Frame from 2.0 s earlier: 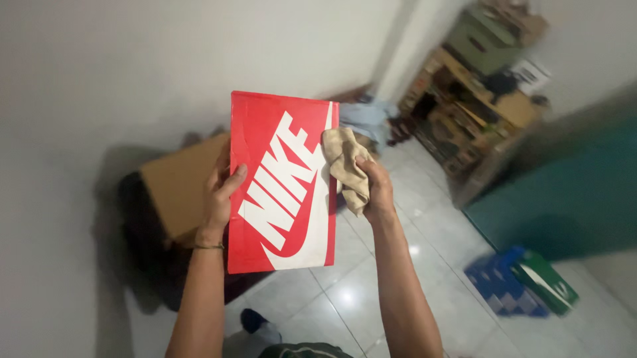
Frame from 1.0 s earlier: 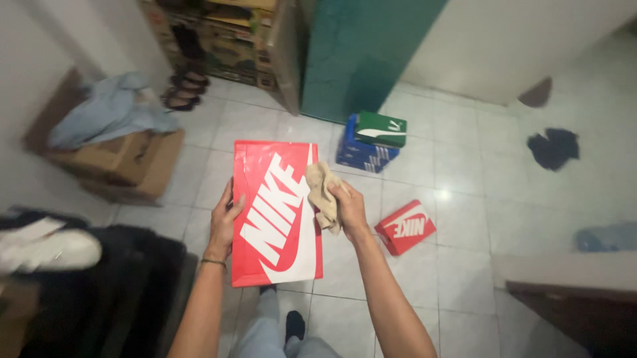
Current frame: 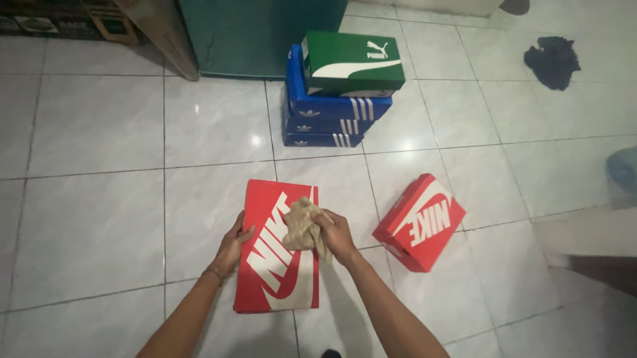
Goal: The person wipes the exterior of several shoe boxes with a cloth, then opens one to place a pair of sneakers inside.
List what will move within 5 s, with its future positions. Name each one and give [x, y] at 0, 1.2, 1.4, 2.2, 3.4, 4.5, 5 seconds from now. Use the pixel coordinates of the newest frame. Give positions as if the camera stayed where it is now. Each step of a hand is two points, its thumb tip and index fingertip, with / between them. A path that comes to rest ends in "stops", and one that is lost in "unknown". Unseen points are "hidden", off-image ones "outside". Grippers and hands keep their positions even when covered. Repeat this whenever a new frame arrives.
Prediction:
red Nike shoe box: [278, 249] [280, 271] stops
beige cloth: [305, 227] [302, 227] [302, 232] [285, 243] [294, 233] [295, 223] [291, 225]
left hand: [256, 226]/[244, 210] [288, 216]/[286, 218] [284, 216]/[279, 218] [285, 225]/[292, 218] [258, 220]/[268, 211] [258, 217]/[236, 202] [253, 212]/[250, 210]
right hand: [315, 214]/[309, 212] [308, 221]/[302, 215] [307, 235]/[310, 224] [305, 246]/[295, 235] [320, 203]/[313, 202] [322, 223]/[323, 189] [323, 210]/[329, 207]

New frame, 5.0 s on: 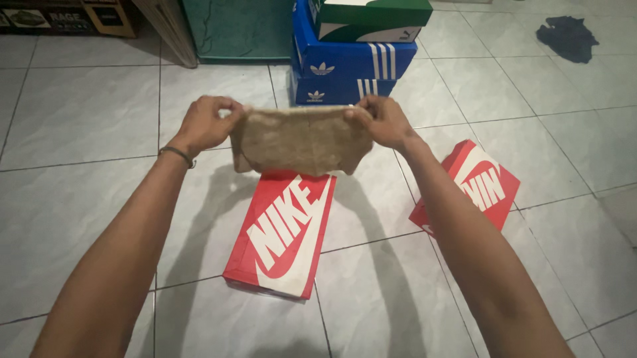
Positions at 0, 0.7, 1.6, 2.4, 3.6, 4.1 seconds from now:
red Nike shoe box: [282, 234] [282, 234] [282, 234] [293, 222] [293, 225] [297, 221]
beige cloth: [301, 141] [322, 146] [321, 184] [318, 173] [326, 179] [312, 232]
left hand: [245, 110]/[241, 114] [287, 131]/[281, 123] [293, 148]/[289, 149] [275, 273]/[285, 193] [290, 253]/[282, 191] [286, 249]/[284, 188]
right hand: [348, 115]/[358, 118] [331, 125]/[326, 116] [315, 178]/[316, 165] [319, 189]/[313, 164] [329, 199]/[320, 175] [324, 242]/[309, 245]

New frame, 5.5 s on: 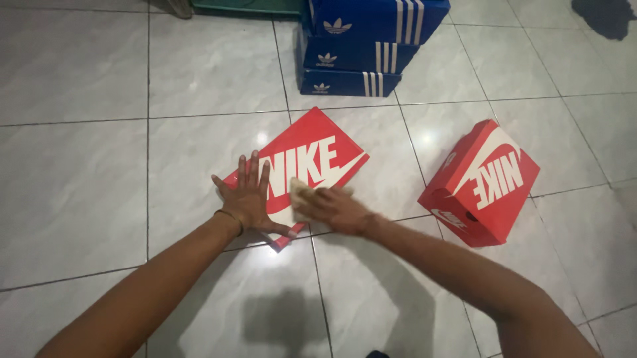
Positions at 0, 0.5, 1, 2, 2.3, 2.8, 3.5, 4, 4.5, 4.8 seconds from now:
beige cloth: [302, 194] [340, 155] [289, 211] [364, 158] [276, 198] [333, 145] [330, 129] [269, 162] [373, 133] [365, 133]
left hand: [290, 239]/[264, 163] [276, 209]/[264, 165] [271, 199]/[272, 168] [271, 217]/[262, 160] [269, 233]/[260, 158] [272, 228]/[250, 153] [269, 222]/[241, 184] [267, 220]/[236, 183] [255, 184]/[235, 179] [242, 159]/[219, 160]
right hand: [320, 217]/[295, 208] [353, 175]/[342, 149] [312, 232]/[291, 223] [377, 172]/[357, 153] [291, 210]/[271, 190] [340, 166]/[328, 137] [322, 146]/[316, 124] [267, 181]/[255, 160] [380, 136]/[372, 137] [366, 132]/[360, 137]

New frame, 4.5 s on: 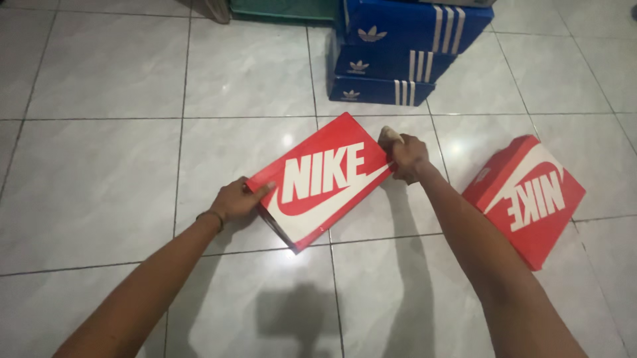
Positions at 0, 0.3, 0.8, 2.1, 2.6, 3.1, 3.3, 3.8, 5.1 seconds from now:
red Nike shoe box: [320, 179] [311, 168] [313, 150] [319, 144] [304, 157] [305, 154] [311, 150] [314, 145] [293, 127]
beige cloth: [389, 140] [381, 139] [389, 159] [254, 149] [335, 101] [348, 103] [396, 96] [378, 153] [266, 124]
left hand: [274, 188]/[255, 184] [262, 165]/[241, 165] [274, 176]/[241, 135] [282, 183]/[250, 140] [289, 189]/[248, 144] [288, 189]/[250, 149] [287, 193]/[243, 145] [338, 162]/[313, 100] [291, 149]/[226, 80]
right hand: [396, 143]/[388, 144] [382, 139]/[376, 143] [396, 138]/[392, 135] [263, 173]/[248, 147] [337, 115]/[329, 96] [350, 114]/[347, 97] [404, 100]/[395, 79] [384, 135]/[376, 134] [292, 136]/[264, 103]

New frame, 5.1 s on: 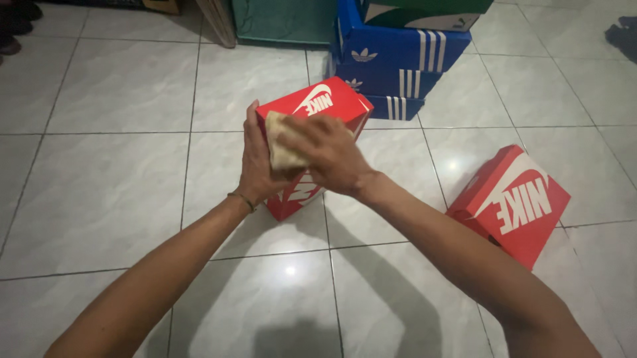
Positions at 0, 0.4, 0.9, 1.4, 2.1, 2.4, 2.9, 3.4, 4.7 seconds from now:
red Nike shoe box: [311, 144] [302, 147] [307, 151] [306, 154] [316, 143] [313, 144] [324, 114] [305, 164] [309, 169]
beige cloth: [287, 141] [330, 109] [289, 117] [323, 102] [386, 116] [377, 144] [392, 99] [325, 141] [352, 124]
left hand: [309, 165]/[249, 102] [308, 168]/[250, 110] [304, 170]/[250, 110] [311, 174]/[255, 115] [311, 171]/[251, 107] [365, 135]/[314, 66] [332, 145]/[290, 83] [289, 212]/[254, 169] [290, 216]/[261, 173]
right hand: [310, 152]/[286, 122] [337, 132]/[326, 108] [312, 134]/[286, 111] [337, 105]/[316, 80] [392, 110]/[378, 98] [382, 130]/[369, 125] [397, 102]/[380, 91] [329, 139]/[313, 137] [353, 136]/[342, 121]

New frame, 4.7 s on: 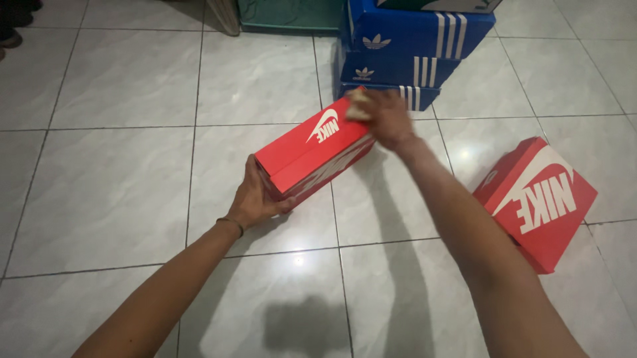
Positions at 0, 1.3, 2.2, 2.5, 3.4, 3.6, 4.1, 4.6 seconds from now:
red Nike shoe box: [314, 152] [326, 148] [340, 95] [325, 122] [319, 127] [324, 123] [333, 122] [325, 133]
beige cloth: [358, 104] [401, 133] [424, 76] [394, 86] [329, 105] [373, 72] [290, 112] [334, 67]
left hand: [294, 201]/[264, 157] [292, 150]/[261, 107] [335, 138]/[291, 87] [319, 162]/[275, 112] [318, 154]/[278, 102] [319, 155]/[279, 102] [329, 148]/[285, 100] [334, 146]/[283, 98]
right hand: [359, 117]/[348, 101] [407, 106]/[393, 124] [438, 72]/[433, 50] [404, 83]/[397, 61] [334, 121]/[324, 103] [375, 86]/[370, 68] [300, 128]/[284, 104] [332, 81]/[323, 58]

